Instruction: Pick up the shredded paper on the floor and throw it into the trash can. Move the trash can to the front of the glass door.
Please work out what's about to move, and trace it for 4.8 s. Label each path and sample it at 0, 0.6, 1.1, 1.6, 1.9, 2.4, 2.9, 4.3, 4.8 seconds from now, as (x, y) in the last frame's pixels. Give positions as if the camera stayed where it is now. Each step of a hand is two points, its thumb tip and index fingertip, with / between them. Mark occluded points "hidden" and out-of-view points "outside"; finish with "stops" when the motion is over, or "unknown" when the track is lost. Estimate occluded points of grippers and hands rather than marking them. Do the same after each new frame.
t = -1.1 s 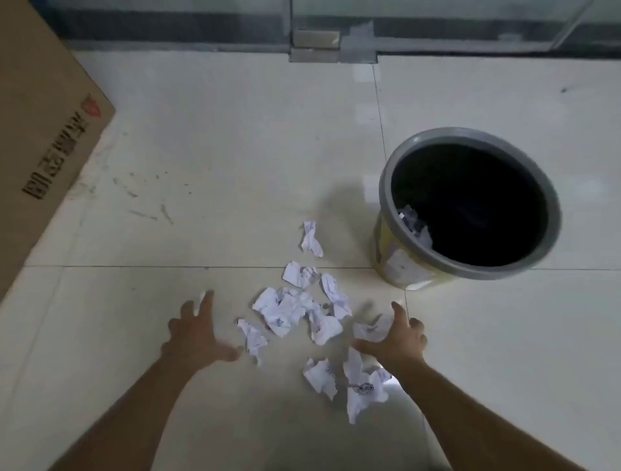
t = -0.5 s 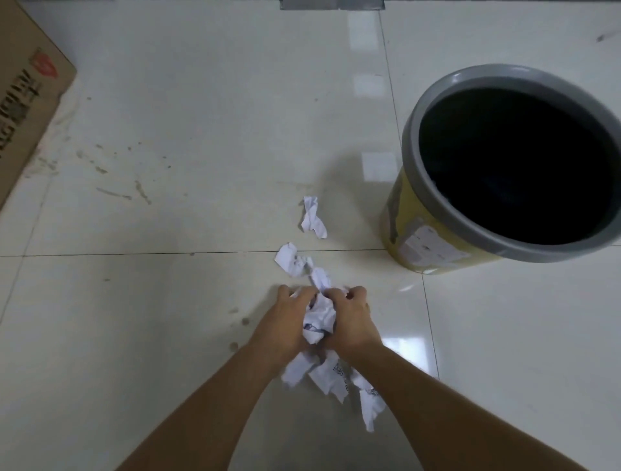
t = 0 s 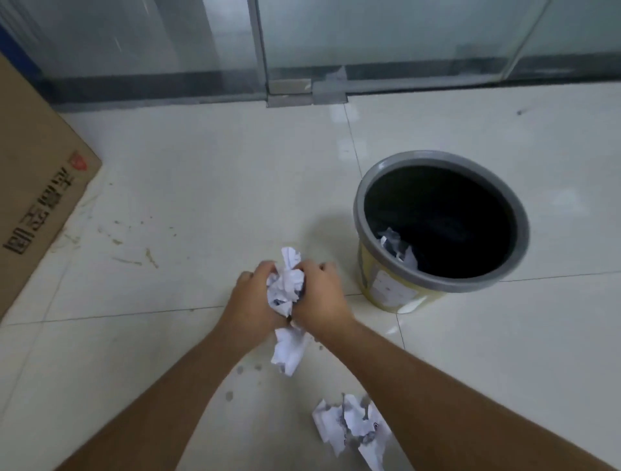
yellow trash can with gray rim: (437, 231) (437, 231) (437, 231) (437, 231) (437, 231) (437, 231) (437, 231) (436, 231) outside
large bunch of white paper scraps: (287, 296) (437, 187) (410, 250) (410, 250) (410, 250) (410, 250) (410, 250) hidden hidden
small bunch of white paper scraps: (353, 427) (353, 427) (353, 427) (344, 425) (328, 422) (308, 421) (328, 200) hidden hidden
pair of white paper scraps: (290, 288) (290, 288) (290, 288) (290, 288) (295, 302) (301, 414) (321, 197) hidden hidden
left hand: (294, 308)/(281, 283) (458, 202)/(474, 145) (349, 224)/(335, 164) (287, 322)/(307, 268) (277, 344)/(297, 301) (310, 424)/(300, 414) (327, 234)/(330, 193) (375, 213)/(369, 195) outside
right hand: (288, 294)/(291, 277) (472, 191)/(484, 146) (403, 190)/(410, 149) (332, 421)/(357, 370) (315, 435)/(327, 386) (312, 415)/(304, 412) (333, 196)/(330, 183) (515, 239)/(518, 215) outside

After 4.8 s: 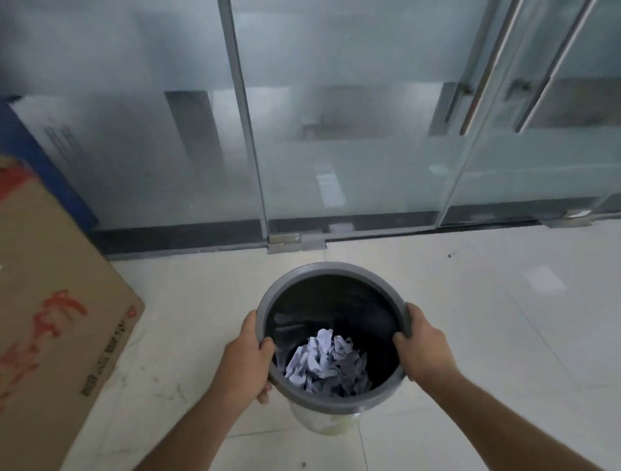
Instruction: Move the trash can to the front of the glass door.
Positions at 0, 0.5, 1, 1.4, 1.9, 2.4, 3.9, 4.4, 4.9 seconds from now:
yellow trash can with gray rim: (333, 345) hidden hidden hidden hidden hidden (603, 84) (487, 274) (470, 293)

